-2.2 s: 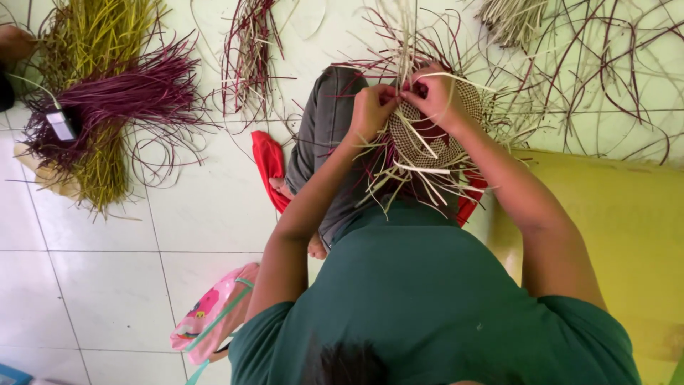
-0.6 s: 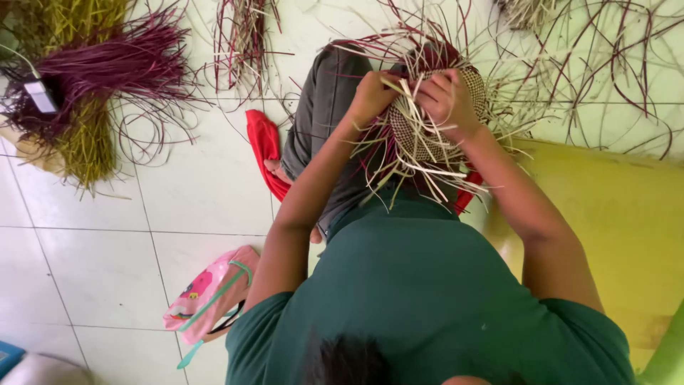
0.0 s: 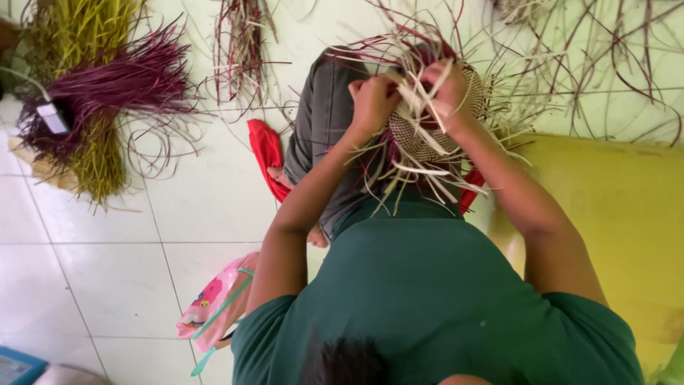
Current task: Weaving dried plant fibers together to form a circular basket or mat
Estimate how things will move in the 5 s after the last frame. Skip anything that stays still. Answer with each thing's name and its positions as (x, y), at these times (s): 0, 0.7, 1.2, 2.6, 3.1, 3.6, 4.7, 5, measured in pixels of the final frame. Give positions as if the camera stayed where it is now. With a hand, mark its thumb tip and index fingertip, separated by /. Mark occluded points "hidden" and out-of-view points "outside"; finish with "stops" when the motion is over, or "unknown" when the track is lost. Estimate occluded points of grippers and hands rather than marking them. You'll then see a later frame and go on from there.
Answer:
left hand: (402, 92)/(405, 89) (408, 89)/(408, 88) (409, 86)/(408, 86) (397, 100)/(395, 93) (388, 95)/(390, 98) (393, 99)/(392, 96) (397, 99)/(401, 94) (395, 92)/(395, 94)
right hand: (415, 83)/(415, 79) (414, 96)/(419, 92) (420, 127)/(406, 124) (398, 121)/(417, 131) (407, 107)/(395, 86) (402, 119)/(398, 85) (401, 96)/(403, 88) (402, 89)/(403, 89)

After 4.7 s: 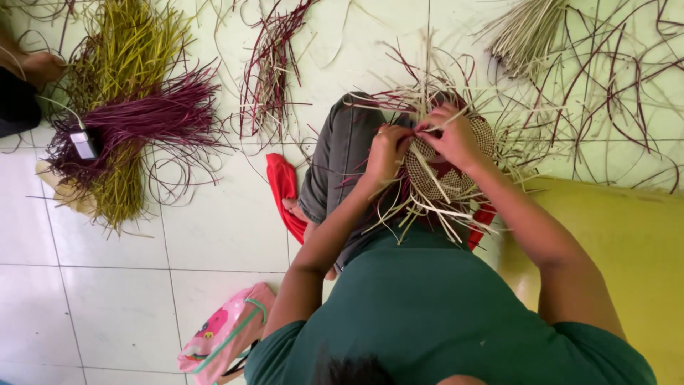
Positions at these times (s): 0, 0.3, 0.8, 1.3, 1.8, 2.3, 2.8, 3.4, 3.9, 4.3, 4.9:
left hand: (411, 138)/(414, 134) (408, 132)/(409, 134) (416, 135)/(418, 132) (417, 131)/(415, 132) (418, 129)/(416, 129) (420, 134)/(416, 130) (418, 126)/(418, 127) (422, 131)/(416, 131) (422, 131)/(413, 138) (430, 144)/(420, 142) (428, 139)/(422, 139)
right hand: (415, 136)/(418, 129) (417, 130)/(418, 129) (416, 139)/(423, 134) (420, 137)/(424, 139) (422, 140)/(423, 137) (421, 129)/(432, 120) (424, 135)/(427, 131) (427, 132)/(431, 129) (430, 128)/(427, 130) (434, 134)/(438, 130) (433, 137)/(438, 134)

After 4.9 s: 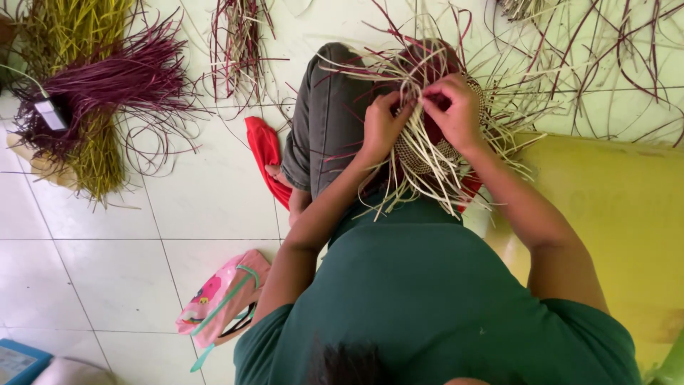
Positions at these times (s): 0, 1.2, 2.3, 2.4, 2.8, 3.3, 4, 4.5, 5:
left hand: (415, 99)/(409, 99) (403, 107)/(409, 104) (397, 103)/(398, 101) (395, 101)/(397, 102) (392, 92)/(395, 94) (395, 95)/(397, 95) (400, 99)/(397, 94) (405, 96)/(397, 97) (408, 95)/(401, 100)
right hand: (419, 98)/(424, 94) (408, 109)/(400, 99) (398, 102)/(401, 97) (400, 104)/(399, 101) (400, 99)/(393, 97) (397, 94)/(403, 90) (402, 97)/(407, 85) (407, 86)/(408, 75) (407, 81)/(409, 80)

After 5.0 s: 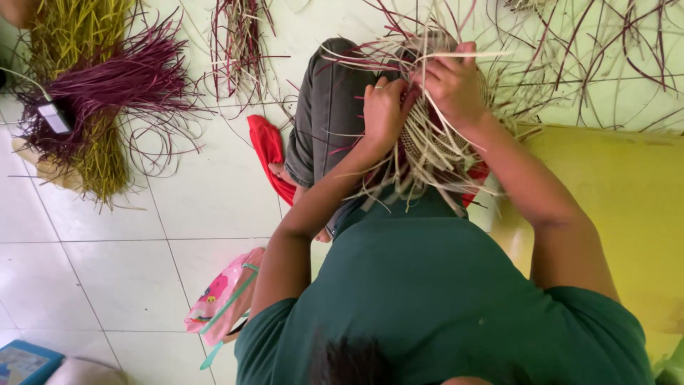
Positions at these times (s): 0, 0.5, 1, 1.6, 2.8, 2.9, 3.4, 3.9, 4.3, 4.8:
left hand: (411, 88)/(404, 92) (409, 83)/(410, 92) (411, 87)/(411, 89) (408, 90)/(401, 96) (411, 87)/(406, 97) (411, 91)/(410, 95) (415, 89)/(408, 82) stops
right hand: (411, 73)/(413, 72) (414, 101)/(411, 96) (412, 87)/(414, 80) (417, 88)/(412, 81) (414, 102)/(419, 99) (412, 113)/(418, 114) (419, 85)/(419, 74) (424, 79)/(422, 75) (424, 82)/(422, 76) (422, 80)/(417, 71)

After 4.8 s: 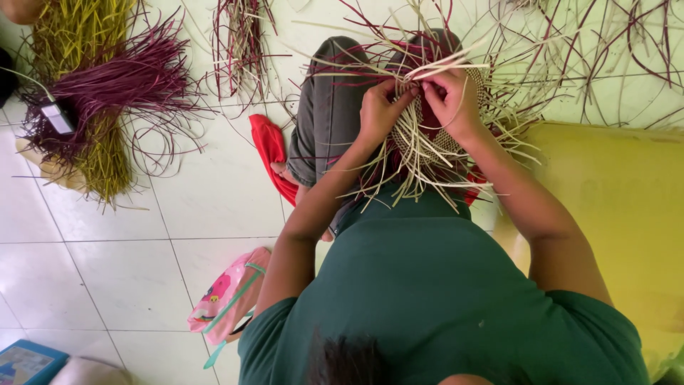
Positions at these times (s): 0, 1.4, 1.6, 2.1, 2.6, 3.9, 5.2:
left hand: (415, 90)/(413, 86) (416, 97)/(408, 94) (415, 91)/(410, 90) (416, 89)/(412, 85) (424, 92)/(416, 84) (421, 90)/(426, 83) (428, 93)/(428, 82)
right hand: (423, 82)/(418, 74) (415, 96)/(421, 89) (419, 102)/(425, 84) (423, 87)/(425, 77) (429, 84)/(426, 78) (434, 80)/(437, 78) (435, 82)/(432, 74)

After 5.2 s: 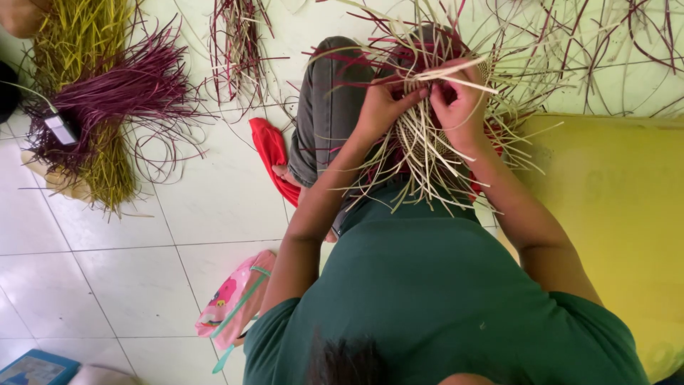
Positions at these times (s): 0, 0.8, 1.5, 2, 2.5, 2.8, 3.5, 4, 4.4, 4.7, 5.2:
left hand: (426, 93)/(425, 82) (424, 85)/(419, 91) (420, 91)/(416, 94) (413, 85)/(400, 80) (412, 74)/(397, 56) (415, 85)/(401, 84) (398, 82)/(398, 83) (397, 85)/(400, 83) (412, 85)/(406, 80) (409, 82)/(406, 79) (404, 78)/(407, 77)
right hand: (432, 82)/(429, 74) (427, 100)/(433, 99) (399, 119)/(412, 112) (420, 99)/(420, 106) (423, 95)/(419, 108) (421, 100)/(415, 112) (411, 89)/(406, 76) (402, 90)/(402, 83) (411, 70)/(414, 66) (412, 83)/(411, 71) (410, 76)/(413, 80)

